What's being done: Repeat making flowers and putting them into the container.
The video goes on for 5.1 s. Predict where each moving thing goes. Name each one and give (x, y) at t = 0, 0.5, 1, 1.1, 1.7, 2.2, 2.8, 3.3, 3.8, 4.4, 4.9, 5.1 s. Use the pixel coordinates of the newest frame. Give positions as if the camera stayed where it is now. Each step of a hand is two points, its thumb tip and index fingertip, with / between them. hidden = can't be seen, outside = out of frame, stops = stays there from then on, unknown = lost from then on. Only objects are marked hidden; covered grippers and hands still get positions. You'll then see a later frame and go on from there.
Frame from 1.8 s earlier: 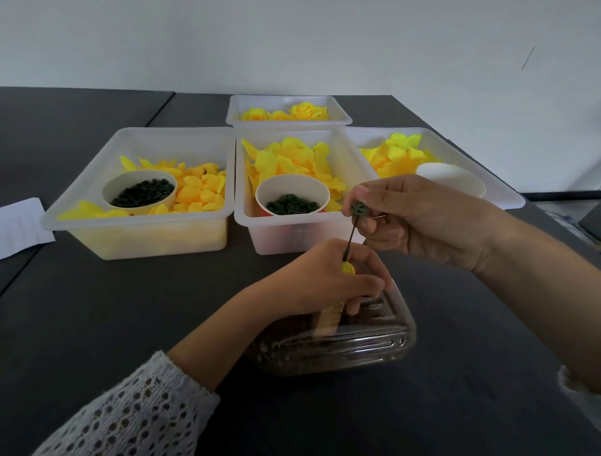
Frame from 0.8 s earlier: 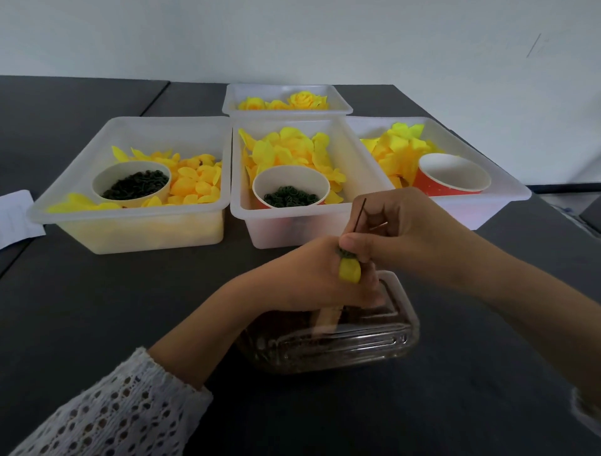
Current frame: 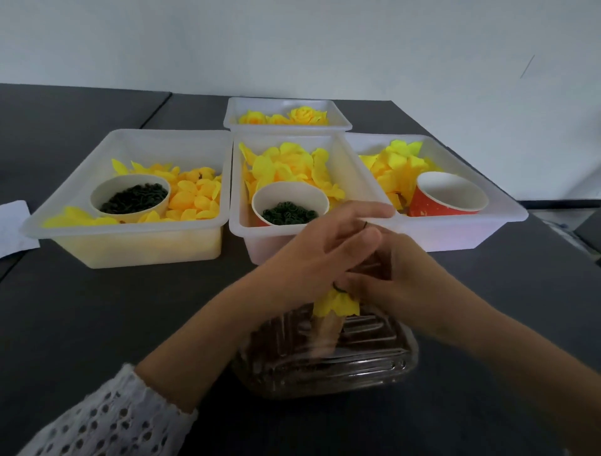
yellow rounded fabric petal layer: hidden hidden (292, 154) (297, 147) (352, 158) (373, 222) (368, 227) (356, 223) (355, 238) (342, 275) (336, 293) (339, 293)
left hand: (385, 235)/(389, 217) (378, 276)/(395, 293) (380, 278)/(395, 292) (389, 283)/(396, 294) (328, 151)/(349, 185) (316, 199)/(329, 197) (300, 197)/(317, 200) (299, 206)/(308, 208) (306, 205)/(306, 216) (298, 240)/(296, 247) (302, 284)/(305, 285) (302, 289)/(306, 288)
right hand: (334, 278)/(327, 267) (347, 173)/(343, 179) (305, 144)/(304, 148) (321, 120)/(318, 127) (389, 125)/(384, 134) (433, 217)/(436, 216) (420, 228)/(422, 234) (411, 230)/(415, 236) (413, 232)/(416, 241) (390, 275)/(399, 279) (374, 309)/(381, 313) (382, 304)/(385, 302)

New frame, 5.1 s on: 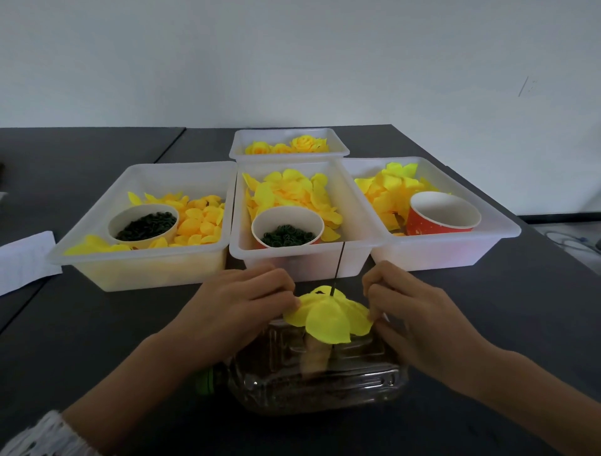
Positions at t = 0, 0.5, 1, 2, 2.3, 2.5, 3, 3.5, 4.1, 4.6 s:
yellow rounded fabric petal layer: hidden hidden (323, 171) (340, 241) (340, 249) (338, 252) (342, 258) (329, 299) (326, 300) (348, 312)
left hand: (293, 307)/(296, 306) (345, 260)/(360, 261) (342, 284)/(363, 260) (303, 239)/(296, 276) (297, 245)/(289, 277) (295, 250)/(292, 280) (308, 252)/(292, 281) (302, 290)/(290, 325) (290, 291)/(270, 309) (358, 271)/(368, 278)
right hand: (370, 321)/(371, 318) (337, 209)/(336, 198) (332, 154)/(332, 158) (356, 213)/(342, 227) (365, 228)/(359, 252) (369, 233)/(363, 258) (383, 230)/(370, 259) (351, 278)/(359, 308) (351, 276)/(369, 303) (400, 255)/(399, 268)

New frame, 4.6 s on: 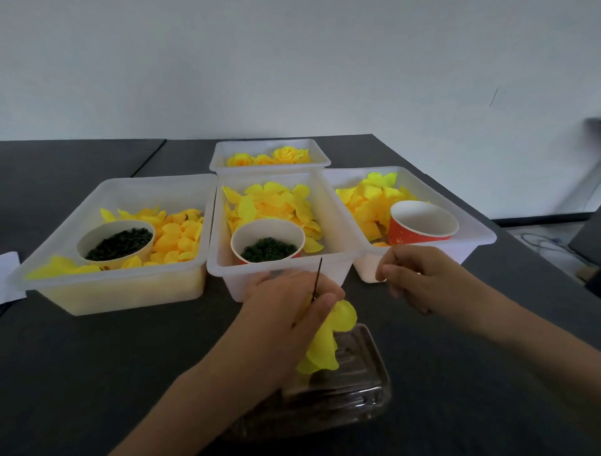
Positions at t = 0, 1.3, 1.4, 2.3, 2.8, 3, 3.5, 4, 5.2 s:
yellow rounded fabric petal layer: (328, 329) (326, 333) (322, 332) (316, 361) stops
yellow pointed fabric petal layer: hidden (368, 162) (366, 170) (327, 254) (322, 278) (321, 281) (324, 273) (325, 268) (322, 275)
left hand: (336, 287)/(347, 293) (327, 300)/(346, 294) (319, 294)/(337, 269) (320, 245)/(311, 274) (309, 277)/(294, 236) (302, 264)/(288, 240) (304, 285)/(281, 231) (301, 273)/(311, 276) (311, 309)/(299, 306)
right hand: (379, 267)/(379, 281) (365, 147)/(374, 152) (364, 154)/(378, 157) (332, 211)/(345, 259) (339, 234)/(348, 271) (336, 246)/(343, 274) (335, 228)/(327, 249) (335, 226)/(349, 251) (335, 232)/(349, 254)

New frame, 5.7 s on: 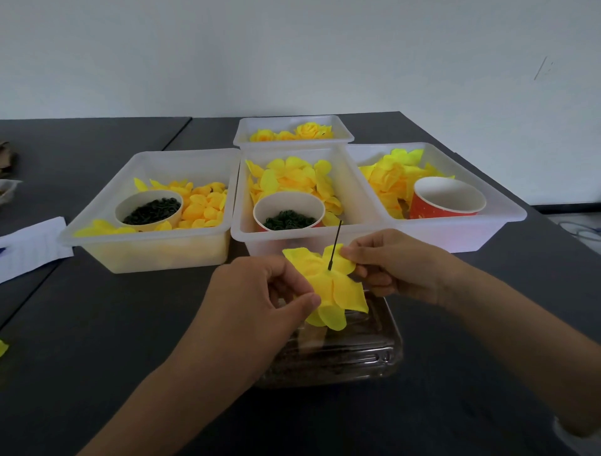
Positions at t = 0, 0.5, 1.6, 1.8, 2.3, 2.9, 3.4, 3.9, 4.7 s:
yellow pointed fabric petal layer: hidden hidden (390, 166) (385, 155) (321, 208) (317, 209) (339, 202) (339, 231) (341, 232)
left hand: (323, 299)/(313, 304) (334, 304)/(304, 284) (257, 195)/(266, 198) (272, 184)/(280, 199) (298, 205)/(309, 206) (301, 191)/(317, 197) (317, 188)/(330, 197) (291, 197)/(296, 249) (298, 208)/(291, 252)
right hand: (337, 250)/(360, 271) (334, 252)/(357, 272) (391, 144)/(394, 146) (376, 124)/(384, 135) (338, 199)/(338, 199) (355, 227)/(341, 236) (372, 198)/(378, 223) (357, 223)/(374, 249) (369, 223)/(384, 258)

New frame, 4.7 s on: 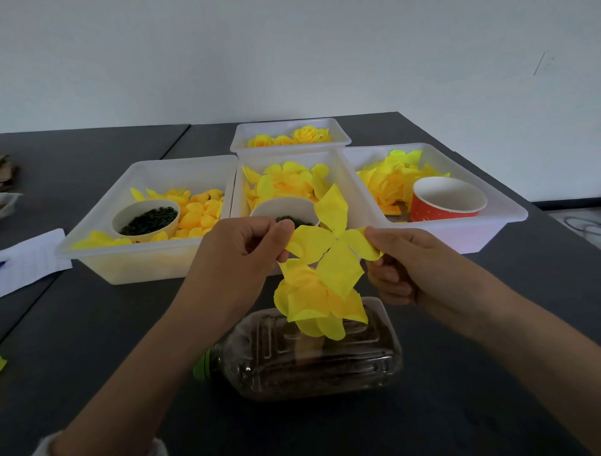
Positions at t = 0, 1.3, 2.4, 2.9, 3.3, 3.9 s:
yellow pointed fabric petal layer: (335, 240) (323, 288) (327, 296) stops
yellow pointed fabric petal layer: hidden hidden (386, 175) (378, 122) (344, 164) (362, 206)
left hand: (290, 217)/(284, 262) (289, 280)/(272, 313) (220, 230)/(242, 268) (214, 208)/(237, 254) (330, 195)/(356, 192) (356, 210)/(372, 213)
right hand: (363, 229)/(380, 265) (340, 280)/(358, 306) (389, 165)/(388, 165) (394, 126)/(376, 149) (380, 166)/(373, 205) (458, 214)/(411, 206)

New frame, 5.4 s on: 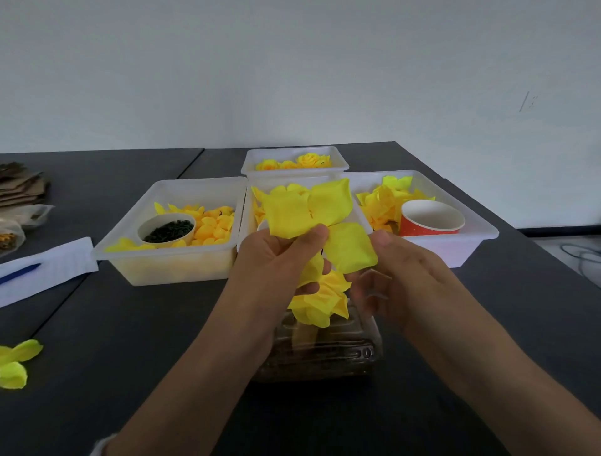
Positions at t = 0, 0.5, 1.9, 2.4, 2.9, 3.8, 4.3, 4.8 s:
yellow pointed fabric petal layer: (322, 228) (323, 231) (325, 241) (321, 244) (320, 226) (316, 254) (320, 215) (327, 253)
left hand: (321, 227)/(328, 240) (325, 230)/(329, 236) (296, 238)/(300, 275) (282, 241)/(281, 272) (272, 231)/(282, 254) (297, 233)/(290, 266) (327, 237)/(325, 226) (322, 281)/(324, 261)
right hand: (369, 235)/(342, 262) (360, 255)/(362, 294) (349, 216)/(343, 244) (359, 227)/(363, 257) (357, 215)/(353, 252) (343, 250)/(342, 289) (354, 232)/(339, 263) (334, 237)/(320, 250)

